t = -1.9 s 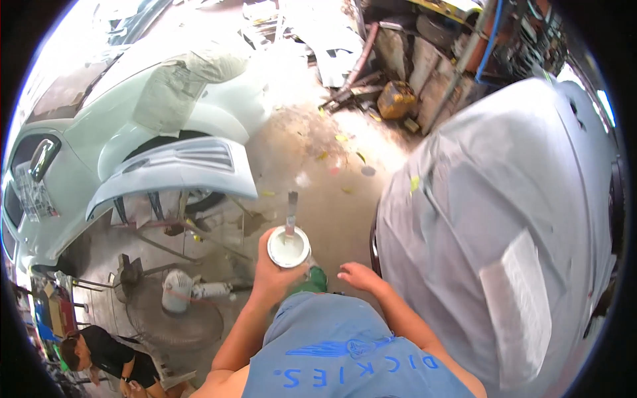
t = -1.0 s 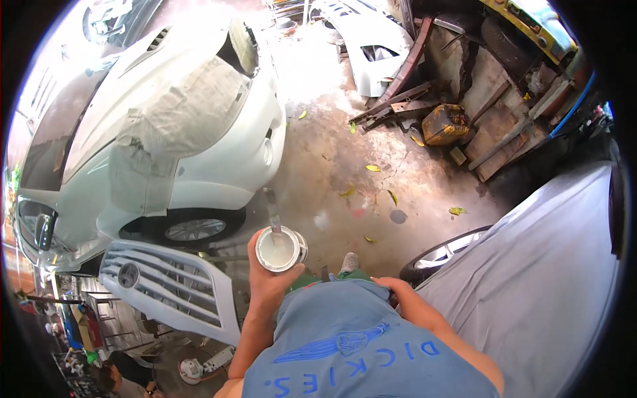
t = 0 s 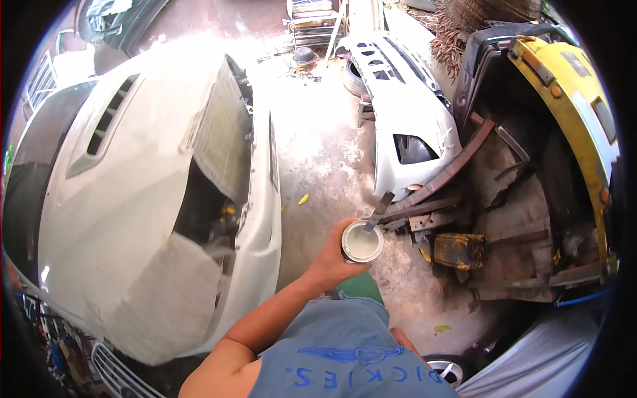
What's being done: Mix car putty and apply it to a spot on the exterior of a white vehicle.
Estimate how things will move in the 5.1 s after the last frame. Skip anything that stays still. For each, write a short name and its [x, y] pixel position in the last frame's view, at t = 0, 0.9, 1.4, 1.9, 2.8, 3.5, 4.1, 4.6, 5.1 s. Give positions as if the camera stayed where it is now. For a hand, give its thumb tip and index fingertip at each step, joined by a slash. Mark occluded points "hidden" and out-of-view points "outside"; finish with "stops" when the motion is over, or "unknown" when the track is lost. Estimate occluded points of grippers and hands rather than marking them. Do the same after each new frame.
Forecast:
small open can of white paint or putty: [362, 242] [308, 62] [291, 34] [263, 27] [210, 50] [199, 59] [191, 71] stops
flat metal stirring stick: [379, 211] [308, 50] [291, 27] [258, 24] [202, 50] [193, 51] [178, 69] stops
left hand: [368, 265]/[358, 220] [319, 67]/[303, 58] [299, 36]/[286, 33] [271, 25]/[257, 28] [216, 47]/[204, 52] [202, 57]/[194, 62] [190, 69]/[192, 73] stops
right hand: [386, 329]/[386, 331] [361, 111]/[368, 121] [355, 100]/[356, 111] [302, 36]/[306, 38] [216, 42]/[216, 46] [194, 50]/[192, 52] [176, 69]/[175, 71] stops

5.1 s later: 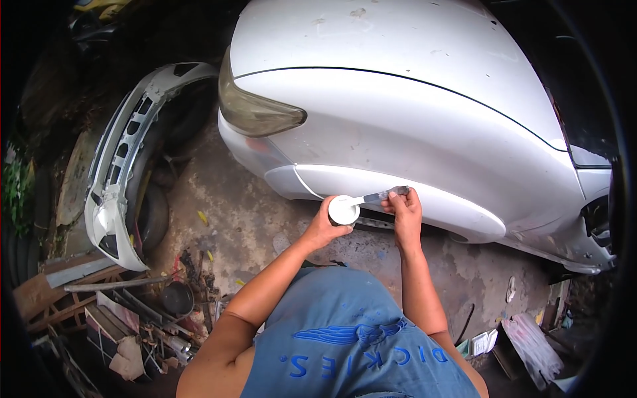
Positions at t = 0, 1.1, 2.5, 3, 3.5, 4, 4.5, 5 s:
small open can of white paint or putty: [343, 211] [392, 247] [544, 247] [572, 219] [573, 212] stops
flat metal stirring stick: [376, 197] [411, 255] [569, 243] [591, 213] [595, 186] [593, 186] [593, 200] [593, 186]
left hand: [350, 229]/[339, 197] [387, 267]/[403, 235] [539, 267]/[545, 236] [571, 237]/[572, 205] [576, 229]/[570, 200] stops
right hand: [391, 192]/[392, 193] [411, 258]/[418, 253] [574, 246]/[576, 239] [598, 208]/[596, 200] [605, 170]/[601, 164] [603, 171]/[600, 166] [598, 191]/[595, 186] [604, 170]/[601, 165]

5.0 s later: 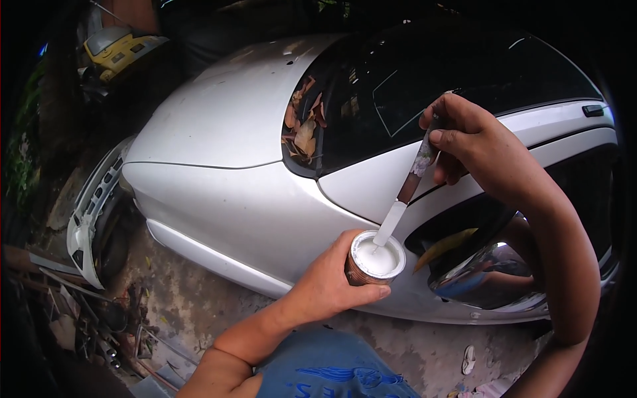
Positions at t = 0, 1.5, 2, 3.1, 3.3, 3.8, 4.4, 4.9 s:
small open can of white paint or putty: [375, 259] [324, 328] [204, 341] [171, 306] [172, 291] [178, 262] stops
flat metal stirring stick: [410, 186] [321, 334] [181, 351] [148, 293] [156, 282] [181, 252] stops
left hand: [385, 292]/[371, 237] [328, 359]/[316, 299] [215, 355]/[195, 322] [182, 313]/[162, 294] [182, 298]/[164, 280] [186, 272]/[174, 254] [187, 269]/[175, 252] [187, 267]/[171, 249]
right hand: [436, 133]/[428, 131] [333, 327]/[330, 309] [189, 353]/[181, 347] [154, 296]/[149, 292] [160, 281]/[159, 277] [185, 250]/[187, 248] [187, 247]/[190, 245] [180, 248]/[184, 242]

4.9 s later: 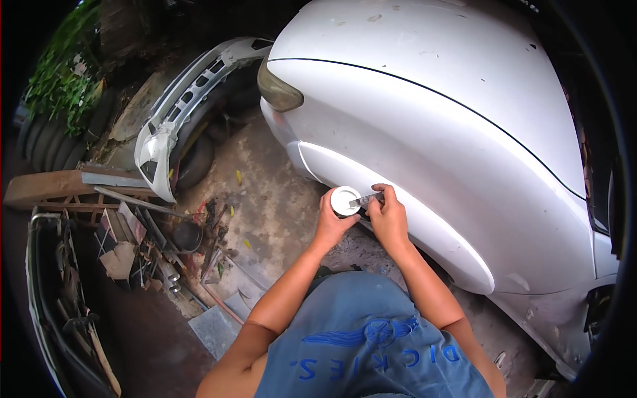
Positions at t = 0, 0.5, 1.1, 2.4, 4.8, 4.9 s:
small open can of white paint or putty: [345, 202] [341, 200] [355, 206] [356, 196] [245, 46] [248, 43]
flat metal stirring stick: [365, 200] [370, 198] [380, 208] [385, 197] [253, 41] [256, 38]
left hand: [356, 216]/[336, 189] [355, 213]/[335, 190] [362, 224]/[348, 191] [357, 215]/[357, 189] [245, 51]/[248, 42] [248, 48]/[252, 40]
right hand: [373, 199]/[376, 190] [386, 197]/[387, 190] [389, 210]/[391, 202] [403, 203]/[407, 197] [266, 100]/[274, 106] [268, 97]/[275, 103]

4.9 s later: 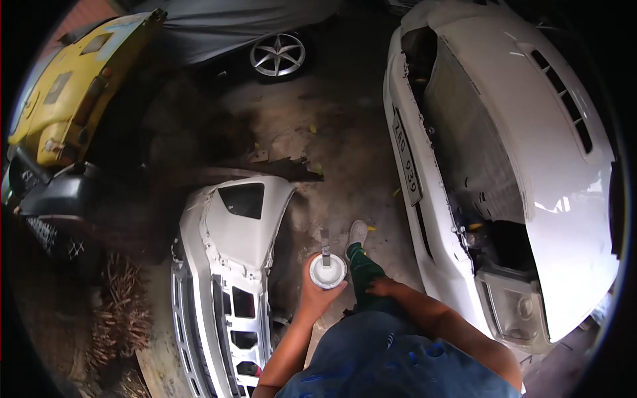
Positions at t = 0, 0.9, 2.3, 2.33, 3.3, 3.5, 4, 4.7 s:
small open can of white paint or putty: [327, 272] [309, 75] [341, 22] [340, 22] [283, 96] [280, 96] stops
flat metal stirring stick: [325, 248] [310, 66] [350, 23] [349, 23] hidden hidden hidden hidden
left hand: [345, 285]/[319, 257] [318, 80]/[307, 70] [332, 26]/[350, 19] [330, 27]/[349, 20] [278, 92]/[286, 96] [274, 91]/[280, 97] stops
right hand: [367, 292]/[372, 286] [354, 146]/[358, 152] [322, 75]/[324, 85] [320, 76]/[321, 85] [292, 96]/[293, 105] stops

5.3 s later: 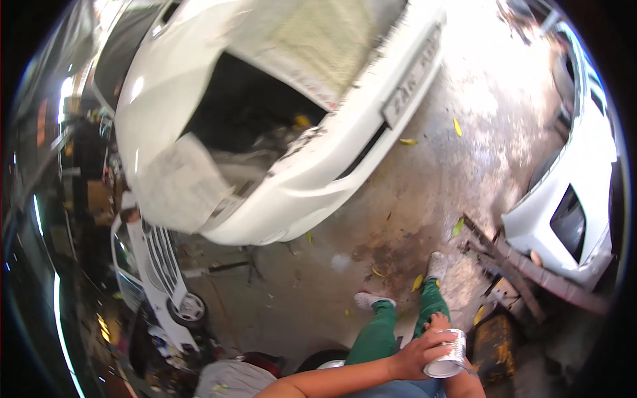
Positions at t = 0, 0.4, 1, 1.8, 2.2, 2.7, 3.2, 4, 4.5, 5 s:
small open can of white paint or putty: [446, 354] [302, 379] [225, 365] [193, 357] [185, 356] [174, 340] [161, 321] [141, 286] [136, 265] [131, 243]
flat metal stirring stick: hidden [304, 368] [215, 359] [190, 358] [183, 357] [172, 340] [159, 321] [139, 284] [135, 263] [130, 240]
left hand: [447, 369]/[450, 349] [320, 385]/[281, 368] [229, 363]/[221, 365] [190, 351]/[193, 358] [184, 352]/[186, 359] [173, 337]/[174, 342] [160, 318]/[160, 322] [142, 286]/[140, 285] [137, 265]/[136, 265] [132, 243]/[131, 243]
right hand: [425, 327]/[433, 318] [464, 306]/[470, 298] [284, 323]/[287, 314] [112, 348]/[117, 345] [119, 347]/[121, 345] [119, 333]/[121, 333] [144, 309]/[145, 309] [184, 279]/[187, 276] [157, 251]/[159, 248] [165, 238]/[166, 236]

